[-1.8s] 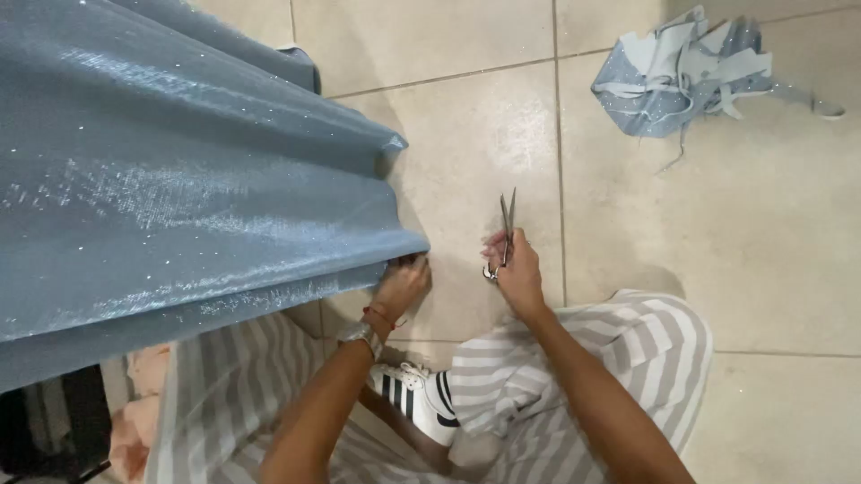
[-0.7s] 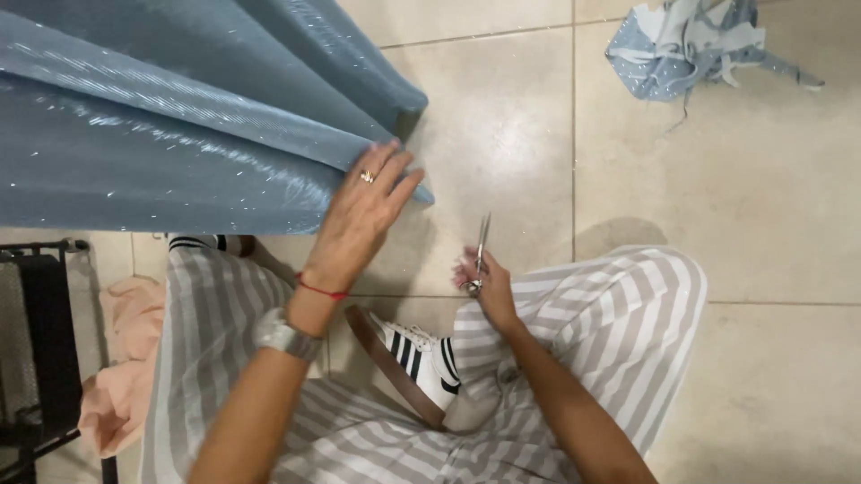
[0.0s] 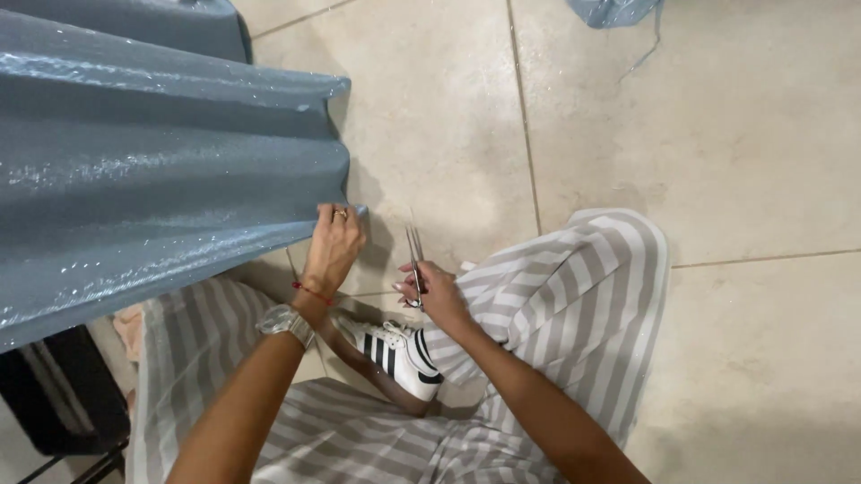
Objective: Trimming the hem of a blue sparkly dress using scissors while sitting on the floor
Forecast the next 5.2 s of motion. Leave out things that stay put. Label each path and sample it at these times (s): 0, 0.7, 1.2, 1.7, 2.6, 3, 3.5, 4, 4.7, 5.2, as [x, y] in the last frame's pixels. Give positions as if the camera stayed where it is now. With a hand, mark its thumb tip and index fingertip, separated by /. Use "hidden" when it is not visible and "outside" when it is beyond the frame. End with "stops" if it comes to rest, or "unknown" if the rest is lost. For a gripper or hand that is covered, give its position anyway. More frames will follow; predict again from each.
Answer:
metal scissors: [416, 269] [419, 275] [415, 268] [408, 190] [523, 48] outside hidden outside [612, 177] [626, 184]
blue sparkly dress: [161, 161] [175, 174] [182, 190] [159, 171] [135, 77] [131, 80] [47, 291] [125, 231] [201, 171] [260, 178]
left hand: [342, 225]/[343, 221] [365, 194]/[348, 210] [376, 213]/[353, 222] [397, 234]/[386, 229] [339, 224]/[347, 213] [304, 242]/[313, 225] [327, 438]/[327, 382] unknown
right hand: [398, 286]/[403, 268] [402, 293]/[407, 278] [399, 287]/[401, 276] [383, 211]/[400, 202] [483, 54]/[500, 62] outside unknown

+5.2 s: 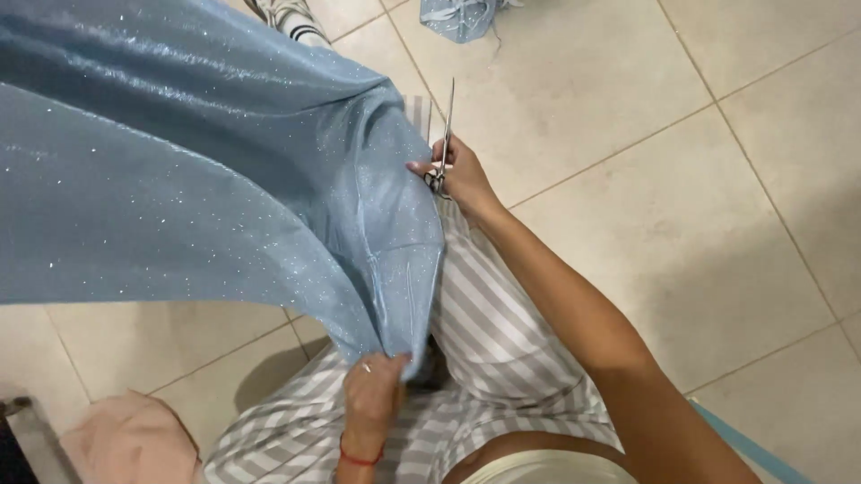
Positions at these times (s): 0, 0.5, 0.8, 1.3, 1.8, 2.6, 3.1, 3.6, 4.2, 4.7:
metal scissors: [447, 142] [521, 233] [523, 300] [520, 209] [495, 219] [301, 96] outside [323, 75] [424, 171] [500, 305]
blue sparkly dress: [215, 175] [244, 212] [257, 193] [265, 183] [261, 208] [190, 196] [9, 200] outside [219, 238] [270, 262]
left hand: [402, 370]/[408, 357] [457, 410]/[451, 399] [457, 353]/[458, 305] [447, 356]/[453, 339] [454, 395]/[465, 375] [416, 416]/[418, 407] [141, 410]/[139, 400] [108, 345]/[117, 339] [456, 406]/[462, 395] [478, 423]/[481, 416]
right hand: [412, 169]/[435, 164] [499, 250]/[504, 250] [511, 319]/[499, 310] [496, 227]/[504, 231] [464, 242]/[487, 238] [294, 112]/[286, 106] outside unknown

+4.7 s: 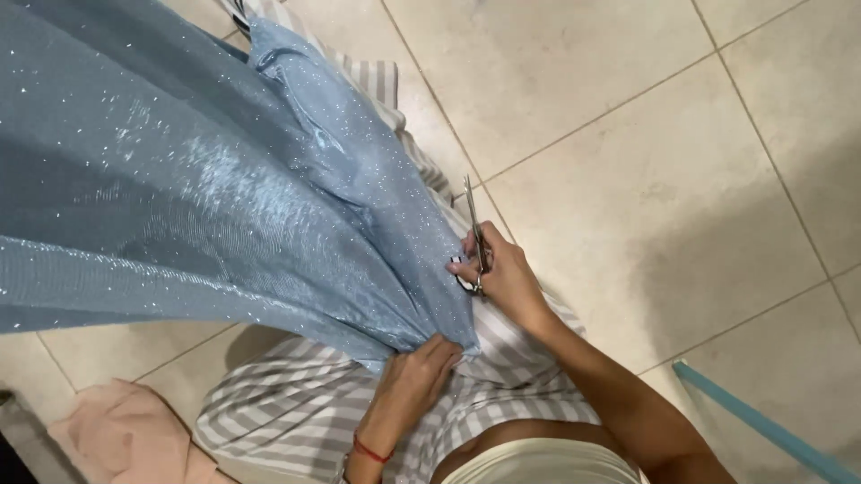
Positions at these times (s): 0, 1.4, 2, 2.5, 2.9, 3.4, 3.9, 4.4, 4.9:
metal scissors: [476, 237] [533, 265] [517, 284] [430, 106] [283, 47] [336, 83] [483, 180] [549, 360] [520, 347]
blue sparkly dress: [215, 188] [282, 202] [272, 173] [264, 161] [238, 162] [246, 194] [264, 197] [294, 197] [294, 194]
left hand: [452, 357]/[455, 351] [465, 402]/[472, 389] [459, 320]/[462, 309] [450, 348]/[457, 337] [474, 348]/[482, 326] [476, 327]/[492, 297] [470, 341]/[494, 307] [472, 329]/[490, 314] [487, 328]/[494, 323]
right hand: [448, 269]/[468, 252] [496, 295]/[524, 287] [489, 305]/[509, 292] [396, 107]/[426, 110] [254, 39]/[279, 48] [338, 92]/[329, 69] [477, 172]/[460, 188] [530, 392]/[529, 376] [502, 386]/[509, 368]

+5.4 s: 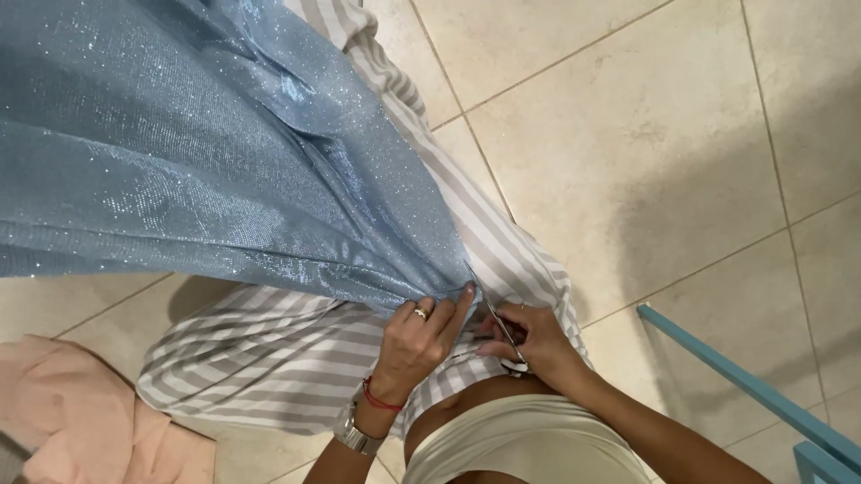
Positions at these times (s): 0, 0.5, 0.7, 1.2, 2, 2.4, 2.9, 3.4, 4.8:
metal scissors: [498, 320] [498, 316] [499, 316] [495, 308] [499, 308] [492, 300] [492, 297] [489, 293] [478, 286]
right hand: [476, 355]/[484, 337] [480, 355]/[489, 341] [482, 355]/[492, 342] [479, 348]/[487, 327] [482, 350]/[492, 336] [476, 344]/[487, 328] [473, 338]/[485, 321] [470, 337]/[484, 318] [453, 318]/[478, 310]

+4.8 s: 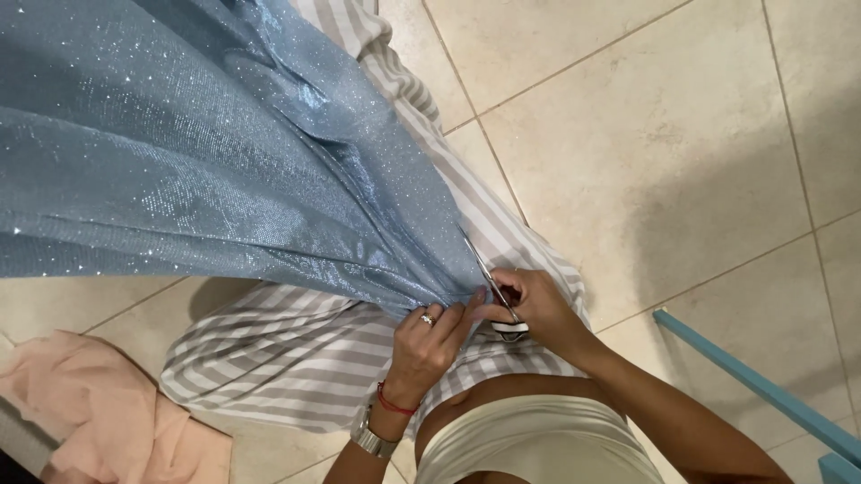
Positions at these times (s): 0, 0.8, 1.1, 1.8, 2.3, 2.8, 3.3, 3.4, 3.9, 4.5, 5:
metal scissors: [492, 285] [490, 272] [489, 272] [488, 265] [485, 257] [482, 254] [476, 246] [473, 244] [470, 239] [467, 230] [465, 233]
blue sparkly dress: [222, 156] [200, 144] [198, 144] [197, 141] [194, 136] [191, 139] [187, 137] [185, 137] [184, 135] [182, 135] [177, 140]
left hand: [475, 304]/[476, 304] [466, 316]/[474, 304] [463, 314]/[475, 300] [457, 313]/[477, 297] [454, 312]/[476, 295] [449, 315]/[476, 296] [447, 317]/[475, 297] [446, 314]/[474, 296] [446, 316]/[473, 296] [446, 316]/[474, 297] [439, 317]/[454, 292]
right hand: [467, 317]/[492, 309] [469, 306]/[504, 306] [468, 307]/[499, 307] [468, 300]/[502, 302] [467, 293]/[498, 296] [461, 292]/[489, 289] [455, 282]/[481, 282] [456, 280]/[482, 283] [447, 274]/[470, 271] [446, 265]/[473, 265] [442, 268]/[459, 267]

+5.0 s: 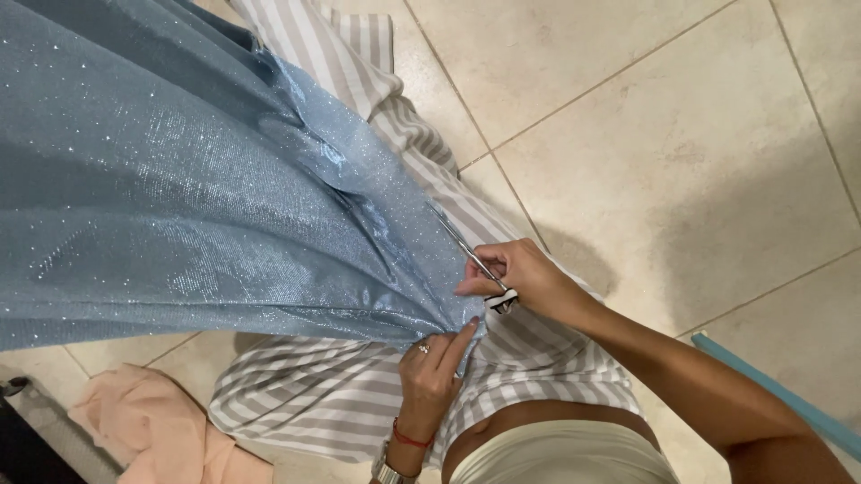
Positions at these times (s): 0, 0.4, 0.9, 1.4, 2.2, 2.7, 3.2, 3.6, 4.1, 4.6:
metal scissors: [478, 261] [477, 273] [482, 283] [478, 275] [472, 264] [472, 264] [471, 261] [467, 258] [463, 252] [460, 250]
blue sparkly dress: [218, 188] [203, 171] [197, 174] [196, 171] [195, 174] [192, 173] [189, 174] stops
left hand: [458, 344]/[472, 319] [470, 327]/[453, 285] [458, 328]/[458, 310] [461, 327]/[456, 311] [457, 330]/[457, 313] [461, 334]/[458, 313] stops
right hand: [457, 295]/[474, 295] [458, 311]/[481, 303] [459, 320]/[483, 313] [464, 318]/[488, 312] [455, 303]/[481, 300] [457, 304]/[483, 299] [454, 299]/[478, 294] [452, 298]/[475, 293] [448, 295]/[470, 292] [444, 294]/[470, 282]

